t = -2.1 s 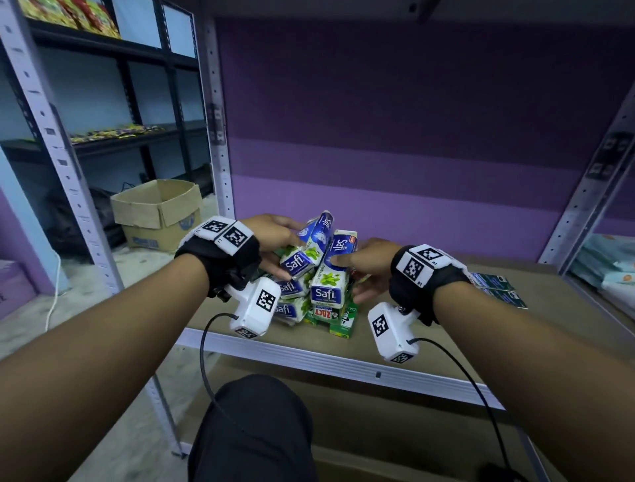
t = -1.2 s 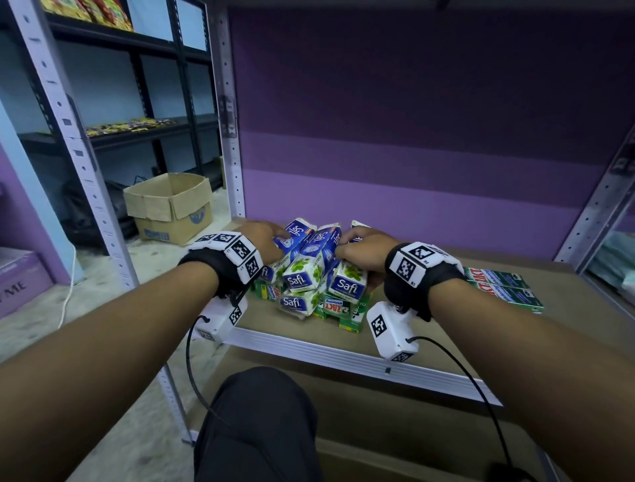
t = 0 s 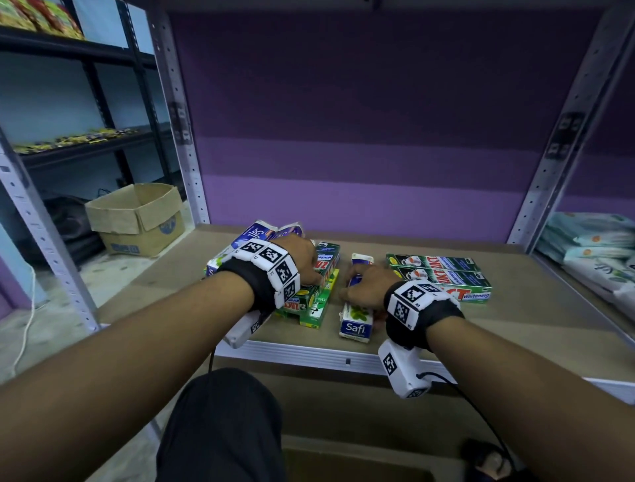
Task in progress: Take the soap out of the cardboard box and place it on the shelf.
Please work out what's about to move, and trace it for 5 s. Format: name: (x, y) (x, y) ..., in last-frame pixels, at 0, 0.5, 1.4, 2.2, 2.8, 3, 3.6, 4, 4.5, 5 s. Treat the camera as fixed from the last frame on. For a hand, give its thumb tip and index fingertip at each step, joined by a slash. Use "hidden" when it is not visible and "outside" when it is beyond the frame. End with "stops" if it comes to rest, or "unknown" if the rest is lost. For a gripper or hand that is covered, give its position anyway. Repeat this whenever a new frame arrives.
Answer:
blue and white Safi box: (357, 301) (357, 299) (353, 320) stops
blue and white Safi box: (288, 232) (288, 232) (288, 232) (288, 232) (288, 232) (288, 232) (288, 232) (274, 245) (258, 260) (256, 262)
green and red Zact box: (316, 270) (325, 273) (457, 287) (474, 319) (462, 306) (457, 302) (441, 300) (455, 304) stops
left hand: (324, 279)/(307, 266) (326, 289)/(305, 275) (386, 292)/(406, 266) (423, 317)/(426, 293) (410, 302)/(411, 288) (405, 295)/(411, 285) (389, 272)/(394, 268) (298, 243)/(305, 236) (214, 249)/(208, 245) (227, 252)/(222, 263)
right hand: (339, 292)/(344, 284) (365, 285)/(357, 267) (454, 297)/(442, 252) (489, 329)/(481, 307) (484, 316)/(475, 306) (484, 309)/(472, 299) (446, 289)/(441, 284) (361, 265)/(356, 262) (261, 253)/(278, 237) (258, 266)/(280, 243)

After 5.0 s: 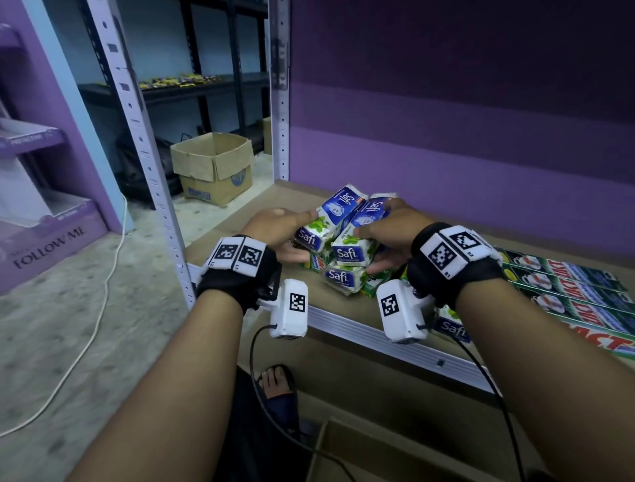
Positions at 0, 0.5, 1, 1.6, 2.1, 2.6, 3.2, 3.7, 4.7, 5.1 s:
blue and white Safi box: (359, 231) (373, 233) (405, 228) (412, 260) (417, 261) stops
blue and white Safi box: (329, 217) (320, 207) (319, 206) (332, 215) (324, 217) stops
green and red Zact box: hidden (339, 240) (339, 240) (339, 240) (334, 243) (316, 254) (318, 255) (358, 200) (506, 189) (578, 215)
left hand: (321, 213)/(310, 224) (301, 212)/(299, 215) (293, 208)/(297, 212) (311, 211)/(311, 209) (285, 211)/(287, 216) (277, 215)/(280, 219) (279, 219)/(281, 223) (308, 191)/(310, 193) (436, 178)/(434, 179) (491, 212)/(478, 175)
right hand: (350, 235)/(375, 213) (371, 239)/(381, 231) (409, 230)/(419, 200) (409, 265)/(421, 256) (358, 235)/(347, 228) (323, 259)/(314, 234) (336, 256)/(313, 242) (374, 197)/(365, 174) (593, 216)/(580, 186) outside

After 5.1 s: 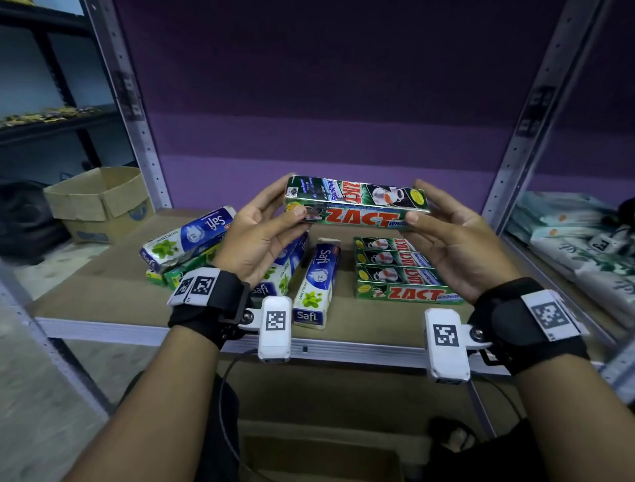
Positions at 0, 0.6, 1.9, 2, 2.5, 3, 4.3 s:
green and red Zact box: (357, 203) (409, 225) (398, 250) (404, 255) (425, 308) (423, 322) (428, 321)
left hand: (300, 211)/(294, 181) (362, 265)/(362, 229) (367, 232)/(351, 223) (370, 242)/(355, 218) (398, 319)/(378, 285) (392, 331)/(387, 296) (389, 327)/(388, 295)
right hand: (413, 214)/(416, 185) (467, 210)/(458, 206) (408, 302)/(411, 260) (420, 300)/(422, 255) (461, 326)/(436, 285) (456, 338)/(431, 299) (400, 254)/(394, 233)

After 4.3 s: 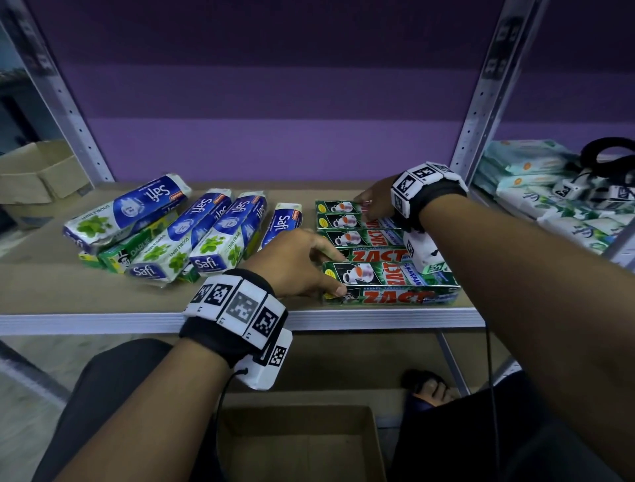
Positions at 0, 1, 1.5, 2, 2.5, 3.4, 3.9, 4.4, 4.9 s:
blue and white Safi box: (229, 233) (229, 233) (229, 233) (229, 233) (229, 233) (229, 233) (218, 247) (215, 245) (250, 232)
green and red Zact box: (365, 242) (376, 251) (379, 251) (381, 251) (382, 251) hidden hidden hidden hidden
green and red Zact box: (389, 281) (393, 287) (399, 287) (398, 288) (398, 286) (325, 306) stops
left hand: (348, 291)/(348, 258) (348, 294)/(345, 247) (355, 291)/(349, 251) (355, 292)/(352, 251) (358, 291)/(344, 245) (174, 214)/(183, 206) (173, 233)/(169, 224) (185, 232)/(172, 226) (194, 247)/(177, 223)
right hand: (364, 215)/(358, 193) (374, 229)/(361, 211) (372, 230)/(362, 213) (378, 233)/(366, 218) (384, 233)/(369, 218) (261, 219)/(263, 209) (195, 230)/(220, 207) (216, 226)/(218, 222) (251, 214)/(250, 201)

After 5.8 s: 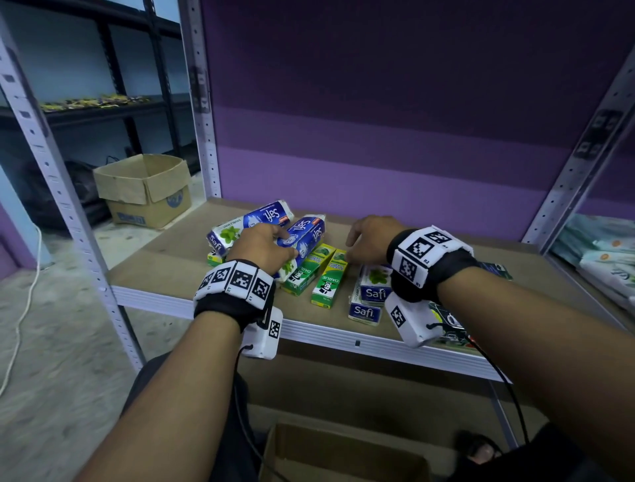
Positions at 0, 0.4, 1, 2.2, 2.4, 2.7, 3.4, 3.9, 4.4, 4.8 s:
blue and white Safi box: (299, 244) (289, 233) (272, 221) (199, 236) (200, 235) (202, 230) (178, 253) stops
small green and yellow box: (329, 277) (323, 287) (289, 282) (289, 282) (289, 282) (297, 277) (301, 279) (268, 257) (265, 250) (258, 248)
small green and yellow box: (309, 268) (309, 268) (299, 274) (282, 268) (279, 267) (283, 257) stops
left hand: (296, 249)/(288, 235) (284, 240)/(276, 228) (266, 224)/(259, 215) (187, 245)/(186, 236) (193, 250)/(188, 239) (194, 230)/(189, 227) (243, 233)/(241, 228) stops
right hand: (346, 256)/(353, 247) (323, 270)/(328, 267) (312, 258)/(319, 253) (257, 248)/(259, 242) (275, 240)/(278, 245) (300, 256)/(310, 256) (282, 267)/(308, 254) (264, 249)/(261, 230) (261, 247)/(269, 251) (263, 243)/(276, 250)

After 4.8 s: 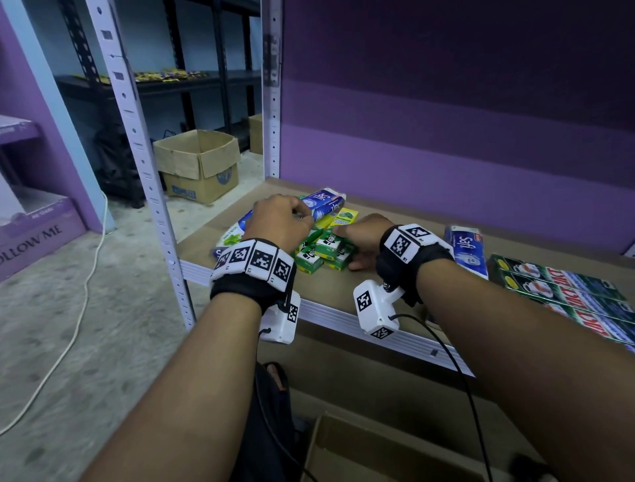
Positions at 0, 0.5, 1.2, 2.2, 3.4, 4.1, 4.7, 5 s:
blue and white Safi box: (443, 311) (443, 311) (443, 311) (459, 294) (436, 298) (434, 296) (432, 296) (430, 288)
blue and white Safi box: (467, 250) (467, 250) (495, 282) (600, 281) (474, 257) (464, 270) (466, 275) (460, 270)
blue and white Safi box: (316, 206) (303, 211) stops
small green and yellow box: (332, 237) hidden hidden (379, 228) (379, 228) (379, 228) (379, 228) hidden
left hand: (313, 213)/(311, 213) (372, 217)/(375, 214) (391, 249)/(400, 243) (440, 311)/(475, 288) (383, 293)/(386, 265) (382, 294)/(384, 262) (379, 290)/(384, 259) (382, 285)/(380, 255)
right hand: (330, 230)/(342, 239) (427, 225)/(424, 226) (438, 263)/(441, 250) (526, 273)/(517, 248) (467, 262)/(441, 232) (457, 274)/(427, 257) (476, 322)/(454, 277) (474, 312)/(452, 272)

